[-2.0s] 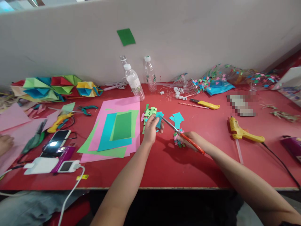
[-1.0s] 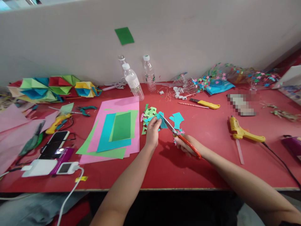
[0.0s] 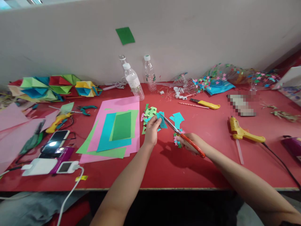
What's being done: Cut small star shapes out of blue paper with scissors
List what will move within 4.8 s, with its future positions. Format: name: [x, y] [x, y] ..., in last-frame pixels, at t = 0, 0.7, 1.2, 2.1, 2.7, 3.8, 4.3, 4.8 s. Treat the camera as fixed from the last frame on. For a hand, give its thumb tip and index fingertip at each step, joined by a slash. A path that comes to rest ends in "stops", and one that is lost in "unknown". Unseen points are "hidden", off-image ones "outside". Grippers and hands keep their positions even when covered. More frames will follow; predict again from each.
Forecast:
small blue paper piece: [160, 119] [154, 115] [152, 116] [154, 117] [154, 117] [153, 117] [154, 117] [157, 118]
left hand: [162, 118]/[159, 125] [157, 115]/[154, 118] [158, 117]/[156, 120] [159, 118]/[157, 123] [159, 119]/[158, 123] [158, 119]/[157, 123] [159, 117]/[159, 121] [163, 118]/[163, 124]

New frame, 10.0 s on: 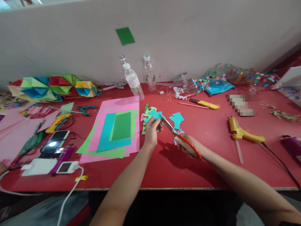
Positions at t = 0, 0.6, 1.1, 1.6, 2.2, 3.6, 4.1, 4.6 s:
small blue paper piece: [155, 114] [155, 112] [157, 111] [159, 112] stops

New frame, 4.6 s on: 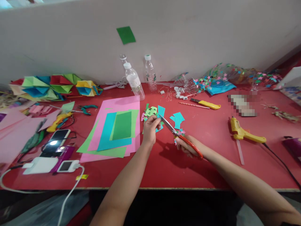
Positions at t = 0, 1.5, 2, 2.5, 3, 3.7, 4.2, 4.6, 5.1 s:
left hand: [160, 119]/[158, 124] [157, 118]/[156, 121] stops

